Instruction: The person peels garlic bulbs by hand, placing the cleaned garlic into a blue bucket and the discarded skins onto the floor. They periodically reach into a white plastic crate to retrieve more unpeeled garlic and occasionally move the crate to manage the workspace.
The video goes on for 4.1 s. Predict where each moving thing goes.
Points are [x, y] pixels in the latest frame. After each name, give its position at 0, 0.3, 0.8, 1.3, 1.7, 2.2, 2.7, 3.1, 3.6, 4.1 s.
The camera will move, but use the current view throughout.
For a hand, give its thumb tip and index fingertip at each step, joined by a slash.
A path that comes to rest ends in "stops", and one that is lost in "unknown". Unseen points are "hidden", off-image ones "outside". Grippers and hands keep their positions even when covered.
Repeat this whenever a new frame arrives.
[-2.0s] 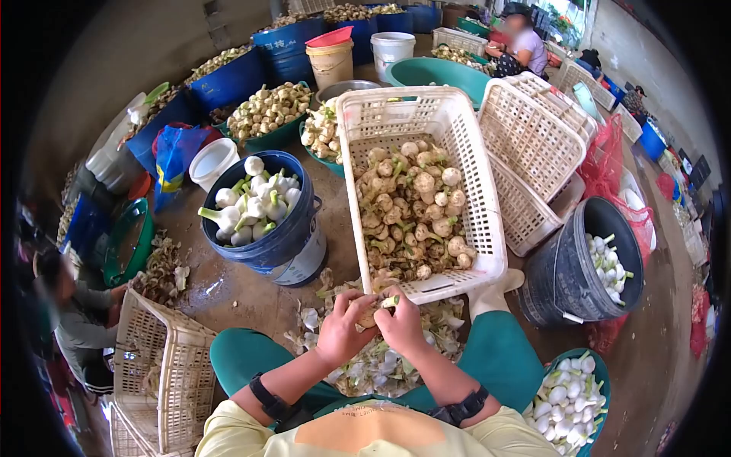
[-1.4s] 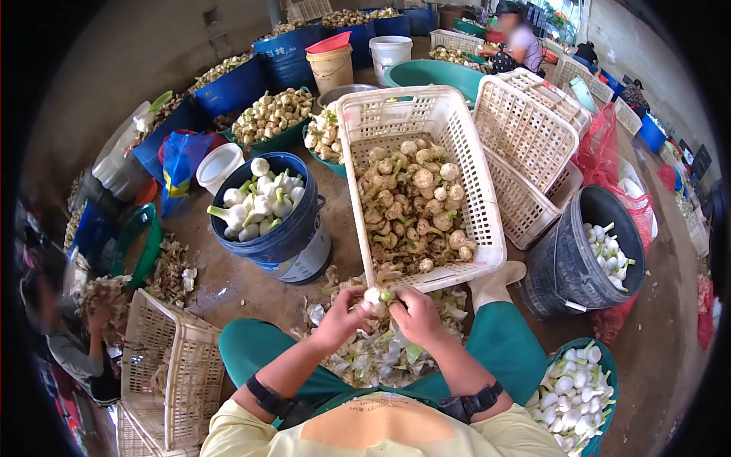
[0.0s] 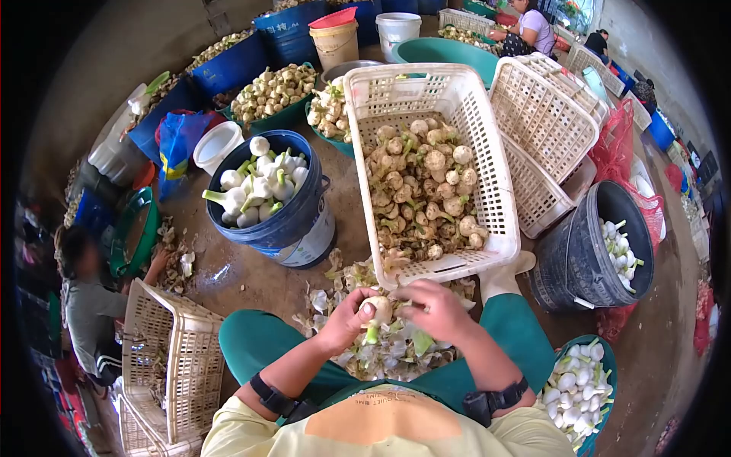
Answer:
small garlic bulb with green stem: [377, 311] [378, 319] [441, 271] hidden hidden hidden hidden hidden hidden hidden
garlic bulb with green stem: hidden hidden hidden hidden hidden hidden hidden hidden [451, 179] [403, 295]
left hand: [372, 307]/[380, 299] [376, 317]/[379, 306] [373, 282]/[375, 267] [369, 231]/[347, 204] [365, 162]/[354, 145] [374, 196]/[357, 174] [371, 204]/[350, 186] [356, 175]/[332, 162] [336, 282]/[334, 257] [401, 318]/[398, 284]
right hand: [408, 309]/[399, 293] [395, 306]/[404, 301] [443, 285]/[441, 252] [513, 179]/[517, 176] [489, 150]/[493, 144] [518, 188]/[520, 186] [505, 173]/[509, 165] [440, 207]/[437, 191] [445, 198]/[449, 185] [422, 288]/[417, 273]

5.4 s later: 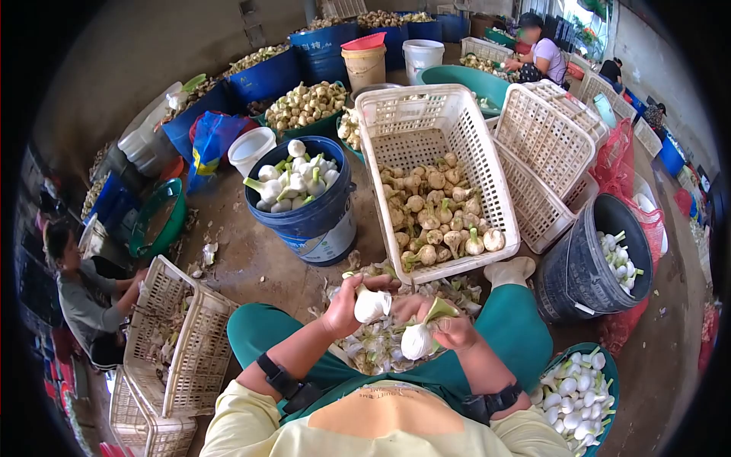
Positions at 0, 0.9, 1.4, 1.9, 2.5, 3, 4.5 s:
garlic bulb with green stem: [369, 305] [370, 266] [300, 166] hidden hidden hidden hidden
large garlic bulb with green stem: hidden hidden [431, 239] [389, 256] [375, 272] [371, 278] [363, 240]
left hand: [360, 274]/[391, 278] [352, 247]/[374, 248] [288, 150]/[267, 151] [390, 273]/[388, 234] [362, 258]/[385, 266] [354, 267]/[366, 261] [347, 240]/[347, 247]
right hand: [434, 330]/[409, 306] [377, 282]/[378, 289] [419, 252]/[415, 248] [408, 249]/[404, 241] [397, 275]/[399, 263] [431, 279]/[423, 269] [385, 268]/[396, 270]

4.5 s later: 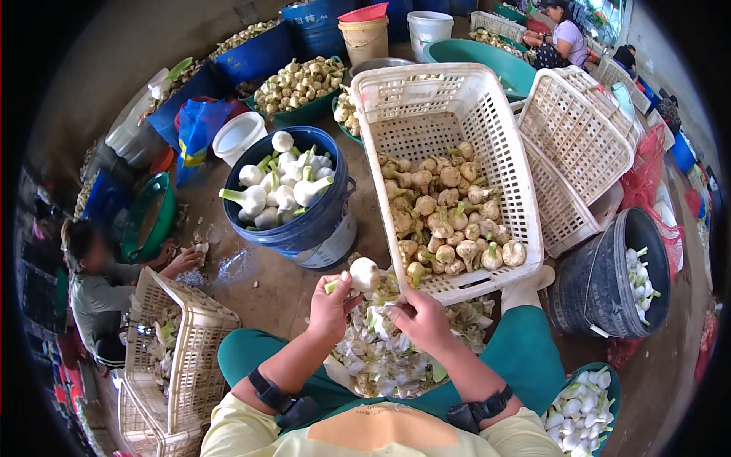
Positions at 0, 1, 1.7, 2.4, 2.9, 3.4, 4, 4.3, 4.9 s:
large garlic bulb with green stem: [363, 274] [365, 296] [370, 304] [369, 284] [367, 280] [371, 295] [286, 190] hidden hidden
garlic bulb with pale stem: hidden hidden hidden hidden hidden hidden [478, 257] [448, 242] [396, 314]
left hand: [343, 273]/[344, 277] [370, 315]/[345, 313] [345, 294]/[337, 302] [348, 286]/[354, 294] [346, 287]/[360, 289] [345, 292]/[367, 300] [296, 227]/[289, 207] [313, 247]/[300, 222] [402, 330]/[393, 302]
right hand: [389, 313]/[403, 314] [389, 308]/[395, 309] [399, 333]/[405, 325] [383, 306]/[387, 305] [386, 294]/[393, 295] [436, 282]/[441, 279] [469, 263]/[473, 264] [443, 250]/[452, 251] [416, 312]/[417, 295]

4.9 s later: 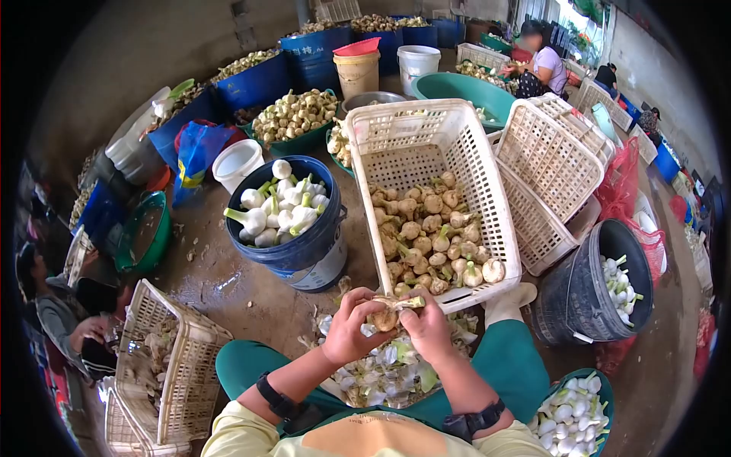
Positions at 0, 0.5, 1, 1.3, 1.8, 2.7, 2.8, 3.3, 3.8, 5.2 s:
garlic bulb with pale stem: [385, 316] [382, 345] [400, 339] [388, 353] [375, 342] [370, 320] [362, 307] [356, 294] hidden hidden
garlic bulb with long green stem: [472, 275] [472, 275] [472, 275] [472, 275] [472, 275] [472, 275] [472, 275] [474, 275] [475, 274] [369, 336]
left hand: [391, 332]/[382, 304] [396, 366]/[379, 335] [393, 349]/[386, 318] [383, 347]/[378, 329] [373, 348]/[374, 331] [347, 302]/[361, 300] [341, 293]/[352, 293] [340, 290]/[338, 286] [321, 264]/[316, 246] [379, 356]/[364, 320]
right hand: [403, 314]/[403, 300] [409, 340]/[395, 326] [409, 335]/[411, 323] [414, 345]/[403, 340] [405, 347]/[404, 326] [389, 337]/[388, 331] [389, 355]/[384, 348] [426, 306]/[420, 307] [473, 275]/[476, 271] [399, 343]/[391, 333]

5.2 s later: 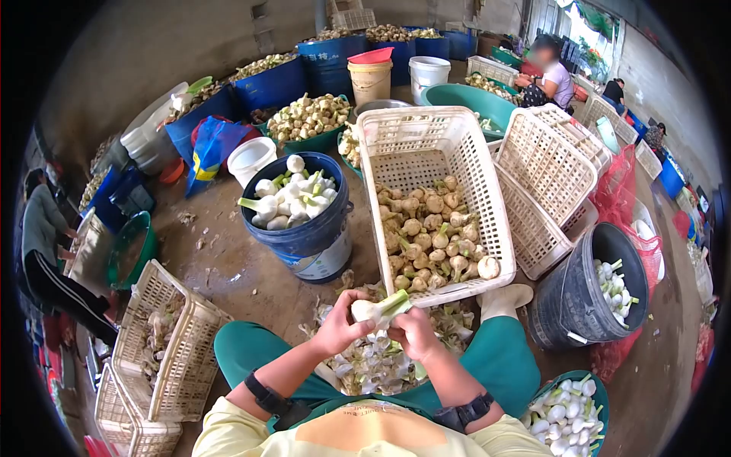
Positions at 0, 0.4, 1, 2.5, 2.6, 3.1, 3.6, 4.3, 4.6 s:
garlic bulb with long green stem: [367, 311] [362, 310] [352, 327] [333, 237] [310, 196] hidden hidden hidden hidden
large garlic bulb with thick green stem: [489, 267] [489, 267] [489, 267] [489, 267] [489, 267] [451, 251] [358, 303] [361, 322] [377, 315]
left hand: [374, 326]/[363, 294] [356, 304]/[365, 297] [354, 315]/[377, 285] [315, 239]/[319, 230] [302, 201]/[294, 189] [365, 267]/[364, 244] [365, 323]/[356, 287] [368, 340]/[360, 311] [379, 321]/[369, 299]
right hand: [394, 317]/[387, 308] [386, 315]/[385, 303] [403, 323]/[393, 312] [389, 320]/[376, 318] [421, 292]/[409, 286] [440, 255]/[448, 239] [369, 299]/[367, 288] [379, 328]/[375, 310] [386, 314]/[389, 308]

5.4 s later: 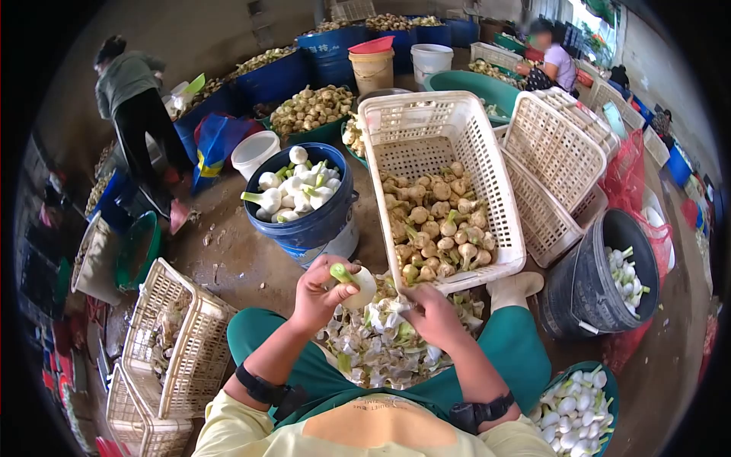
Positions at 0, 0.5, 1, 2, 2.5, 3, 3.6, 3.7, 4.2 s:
large garlic bulb with thick green stem: [358, 288] [355, 297] [369, 273] [308, 164] hidden hidden hidden hidden hidden
garlic bulb with short green stem: hidden hidden hidden hidden [411, 263] [407, 256] [376, 295] [372, 294] [378, 308]
left hand: [359, 290]/[355, 271] [326, 273]/[338, 264] [353, 267]/[350, 270] [314, 219]/[309, 197] [386, 293]/[389, 253] [375, 312]/[375, 281] [377, 307]/[378, 282] [376, 308]/[372, 279] [381, 327]/[377, 292]
right hand: [405, 311]/[406, 294] [390, 344]/[389, 336] [390, 291]/[397, 290] [412, 243]/[416, 232] [429, 265]/[427, 261] [411, 261]/[410, 247] [466, 252]/[465, 251] [445, 258]/[446, 255] [400, 300]/[396, 289]

